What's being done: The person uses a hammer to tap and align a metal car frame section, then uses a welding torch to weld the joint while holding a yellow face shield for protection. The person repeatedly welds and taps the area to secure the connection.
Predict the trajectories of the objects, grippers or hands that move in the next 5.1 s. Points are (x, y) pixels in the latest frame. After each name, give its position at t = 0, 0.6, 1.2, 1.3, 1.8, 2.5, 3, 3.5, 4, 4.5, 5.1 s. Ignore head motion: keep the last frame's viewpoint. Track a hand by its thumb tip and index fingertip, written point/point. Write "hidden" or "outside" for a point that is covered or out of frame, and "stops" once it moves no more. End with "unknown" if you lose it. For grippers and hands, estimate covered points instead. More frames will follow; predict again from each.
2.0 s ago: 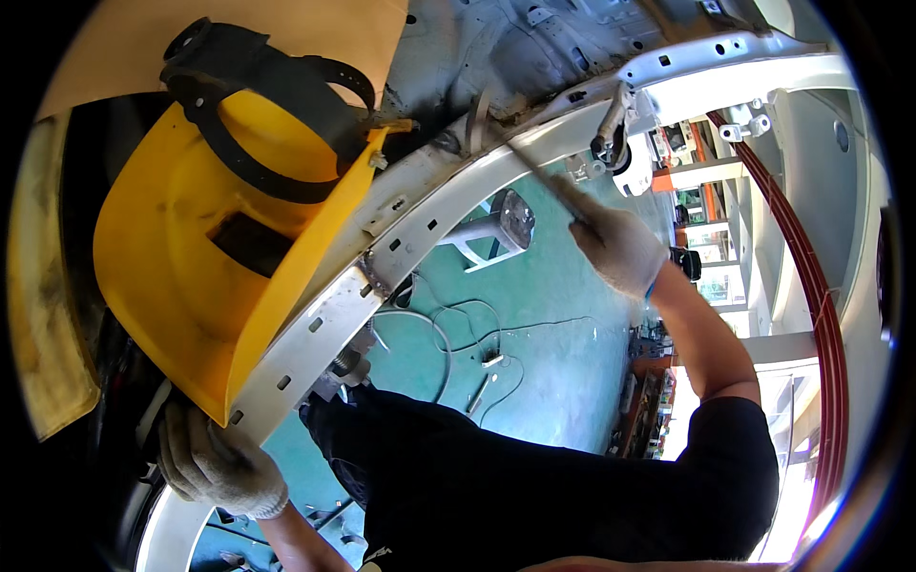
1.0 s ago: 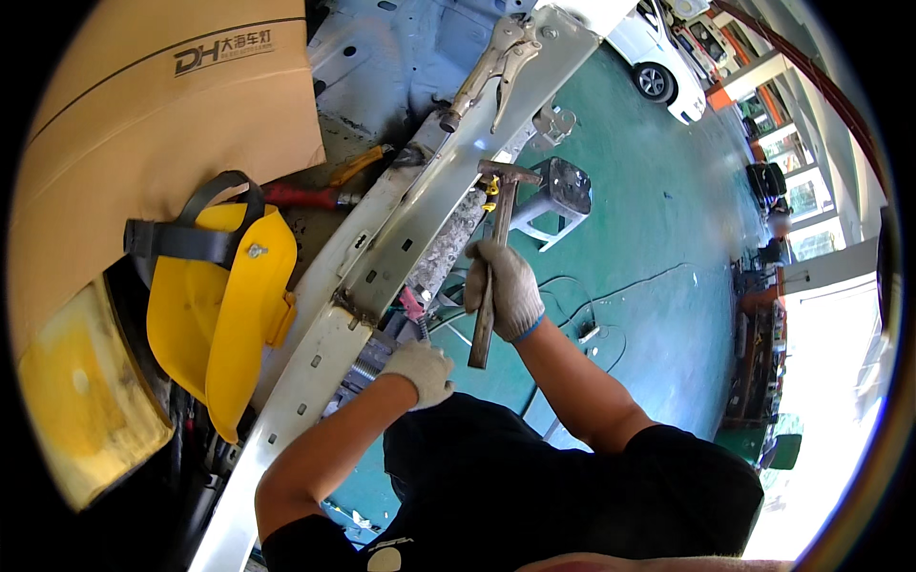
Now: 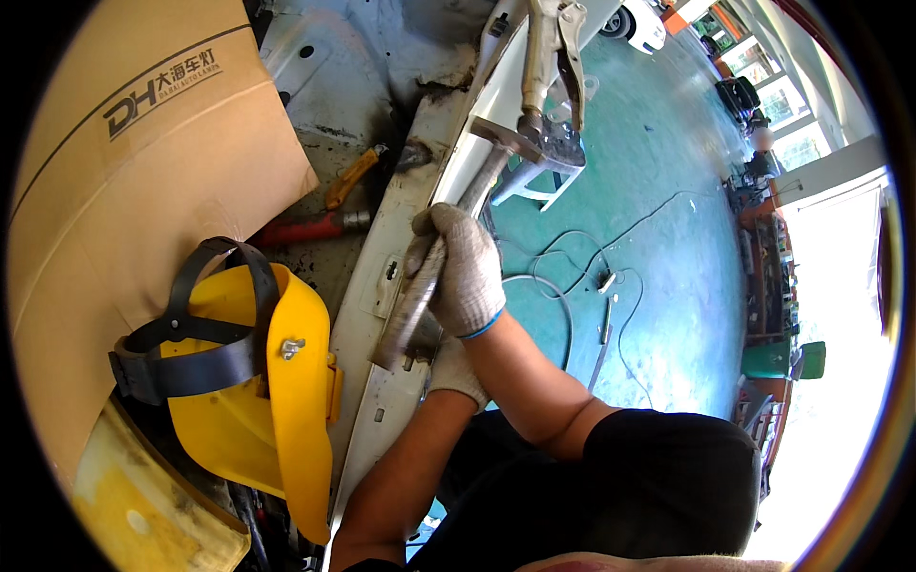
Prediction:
metal hammer: (455, 226) (452, 220) (450, 233) (444, 243) (463, 242) (457, 237) (519, 195) (499, 155) (424, 116) (402, 31) (366, 38)
left hand: (500, 350)/(490, 319) (478, 344)/(468, 330) (490, 334)/(483, 321) (493, 336)/(485, 323) (500, 330)/(493, 318) (493, 345)/(491, 321) (528, 350)/(511, 338) (528, 351)/(512, 339) (520, 343)/(502, 331) (523, 337)/(504, 324) (521, 335)/(503, 324)
right hand: (441, 208)/(418, 228) (439, 199)/(412, 217) (438, 214)/(414, 229) (432, 223)/(410, 240) (456, 214)/(428, 227) (439, 222)/(416, 238) (519, 227)/(510, 206) (520, 174)/(448, 125) (440, 126)/(354, 117) (411, 47)/(344, 74) (355, 53)/(321, 41)

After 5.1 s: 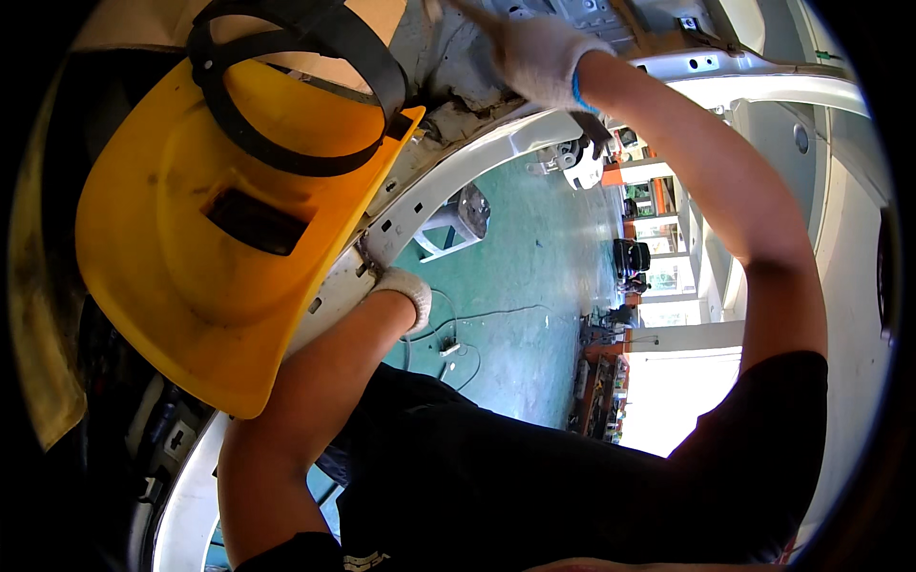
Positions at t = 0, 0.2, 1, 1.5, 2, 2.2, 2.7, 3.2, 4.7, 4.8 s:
metal hammer: (515, 46) (526, 50) (514, 20) (510, 12) (487, 47) (476, 90) (528, 263) (558, 218) (545, 144) (553, 158)
left hand: (421, 321)/(403, 308) (421, 319)/(402, 306) (426, 315)/(408, 304) (430, 315)/(409, 303) (421, 316)/(401, 304) (420, 321)/(398, 309) (416, 316)/(399, 303) (366, 213)/(357, 155) (383, 220)/(343, 164) (383, 221)/(342, 166)
right hand: (508, 47)/(487, 22) (518, 61)/(491, 42) (490, 47)/(487, 41) (486, 45)/(468, 32) (482, 78)/(472, 93) (477, 137)/(469, 145) (524, 319)/(535, 273) (559, 230)/(540, 234) (571, 154)/(512, 155) (574, 164)/(519, 161)

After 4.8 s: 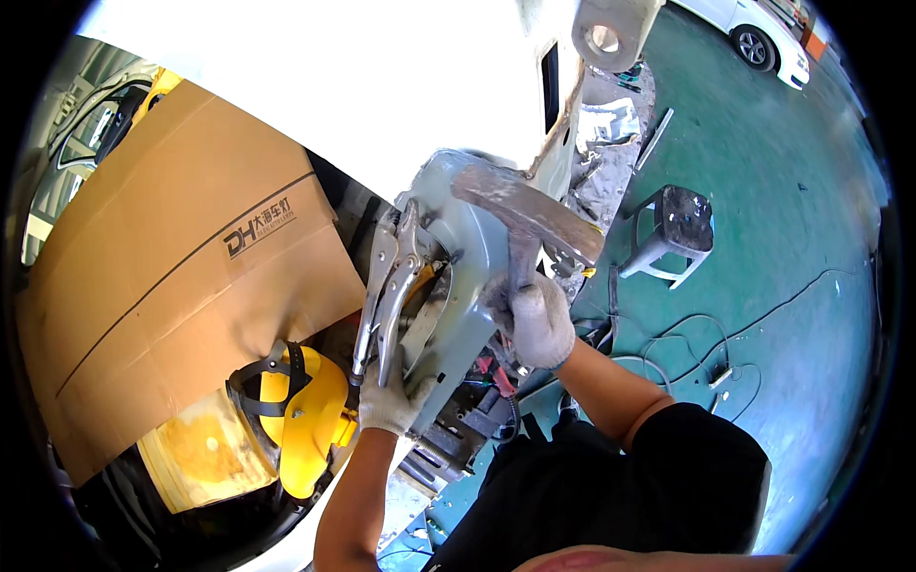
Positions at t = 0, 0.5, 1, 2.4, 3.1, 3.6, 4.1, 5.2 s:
metal hammer: (522, 272) (506, 258) (493, 257) (480, 282) (479, 278) (479, 278) (480, 275) (498, 280)
right hand: (520, 289)/(488, 301) (512, 272)/(487, 299) (506, 270)/(479, 303) (465, 303)/(487, 286) (465, 303)/(488, 296) (468, 301)/(486, 300) (468, 303)/(486, 301) (484, 306)/(501, 296)

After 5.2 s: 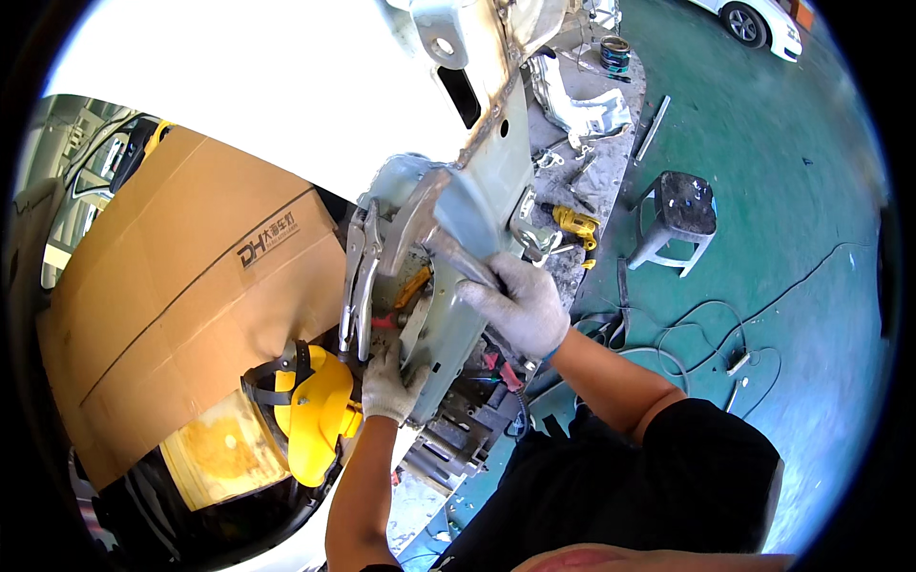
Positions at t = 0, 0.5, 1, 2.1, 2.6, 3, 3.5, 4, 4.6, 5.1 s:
metal hammer: (471, 269) (439, 257) (441, 260) (544, 423) (544, 493) (487, 520) (539, 551) (500, 505) (492, 524) (495, 518)
welding torch with red handle: (508, 376) (508, 376) (508, 376) (508, 376) (508, 376) (508, 376) (503, 355) (628, 421) (585, 388) (584, 365)
left hand: (427, 369)/(396, 340) (425, 367)/(392, 337) (421, 368)/(389, 336) (408, 367)/(382, 350) (522, 493)/(523, 490) (479, 528)/(477, 532) (527, 560)/(530, 561) (490, 509)/(486, 512) stops
right hand: (457, 293)/(478, 285) (430, 277)/(453, 269) (433, 282)/(451, 272) (548, 440)/(561, 430) (563, 492)/(565, 476) (556, 413)/(563, 408) (504, 368)/(508, 365) (630, 399)/(603, 373) (570, 336)/(585, 323) (554, 305)/(577, 321)

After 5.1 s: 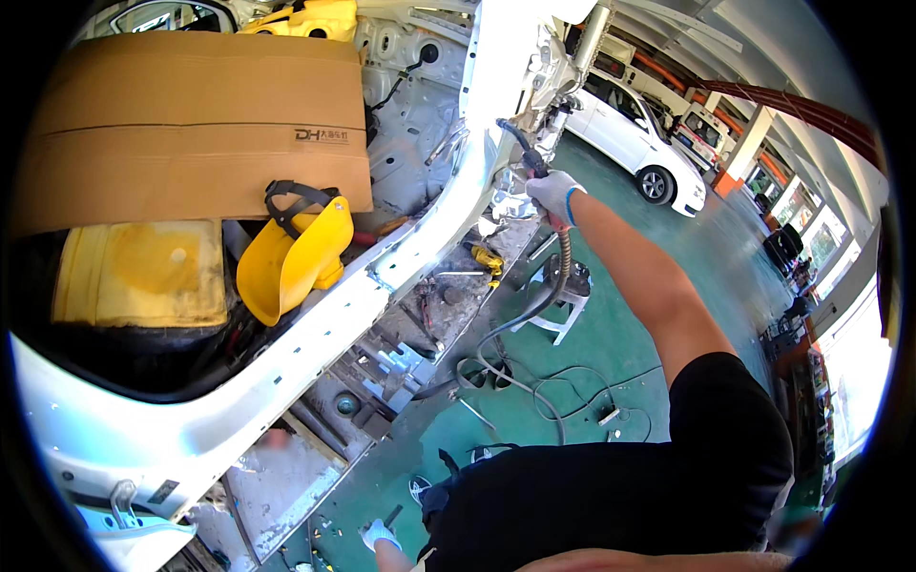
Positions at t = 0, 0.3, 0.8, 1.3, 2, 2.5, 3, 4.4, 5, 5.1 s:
metal hammer: (385, 526) (392, 533) outside (419, 464) (513, 181) (509, 169) (519, 154) stops
welding torch with red handle: (547, 189) (541, 188) (594, 388) (620, 431) (634, 374) (613, 334) (601, 285) (598, 300) stops
left hand: (376, 521)/(369, 521) (386, 531)/(378, 533) outside (429, 464)/(407, 451) (500, 157)/(520, 176) (493, 151)/(508, 162) (485, 142)/(513, 141) (482, 139)/(504, 145) stops
right hand: (527, 186)/(533, 200) (519, 184)/(530, 204) (581, 389)/(581, 386) (609, 430)/(611, 430) (628, 373)/(627, 375) (608, 335)/(608, 337) (594, 288)/(595, 291) (590, 306)/(591, 307) stops

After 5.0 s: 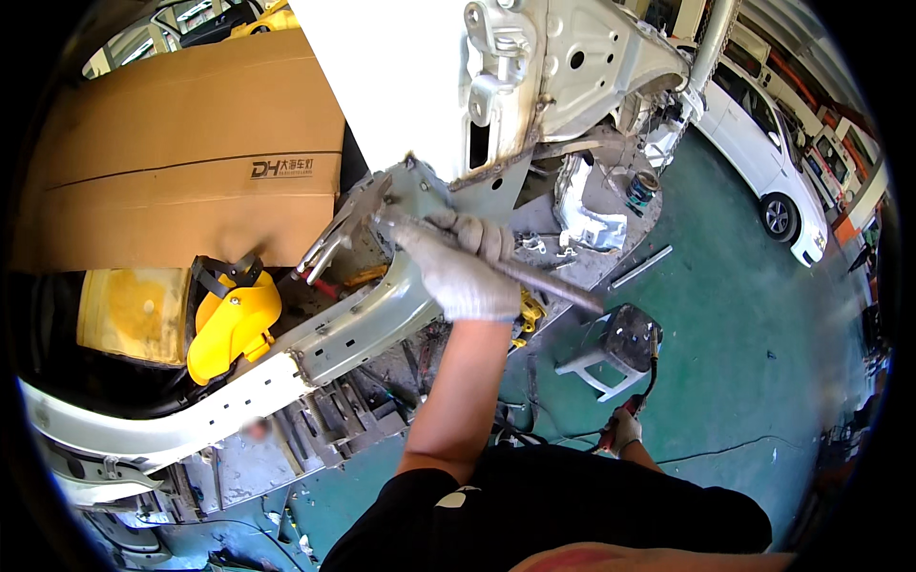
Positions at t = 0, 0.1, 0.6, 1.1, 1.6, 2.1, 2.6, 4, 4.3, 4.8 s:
metal hammer: (472, 250) (482, 244) (344, 268) (317, 214) (318, 210) (314, 208) (317, 222) (434, 269) (429, 274) (399, 315)
welding torch with red handle: (627, 412) (626, 414) (613, 412) (598, 425) (596, 423) (591, 423) (592, 427) (600, 423) (597, 420) (579, 464)
left hand: (394, 209)/(453, 217) (397, 206)/(455, 215) (308, 240)/(371, 251) (364, 208)/(332, 203) (363, 209)/(329, 201) (369, 208)/(332, 201) (365, 221)/(331, 214) (395, 227)/(449, 254) (389, 227)/(441, 259) (387, 274)/(420, 298)
right hand: (617, 411)/(616, 413) (615, 413)/(615, 415) (602, 413)/(601, 415) (590, 423)/(587, 427) (588, 421)/(586, 426) (584, 421)/(582, 425) (584, 425)/(582, 429) (591, 422)/(588, 424) (587, 419)/(585, 422) (568, 457)/(571, 455)

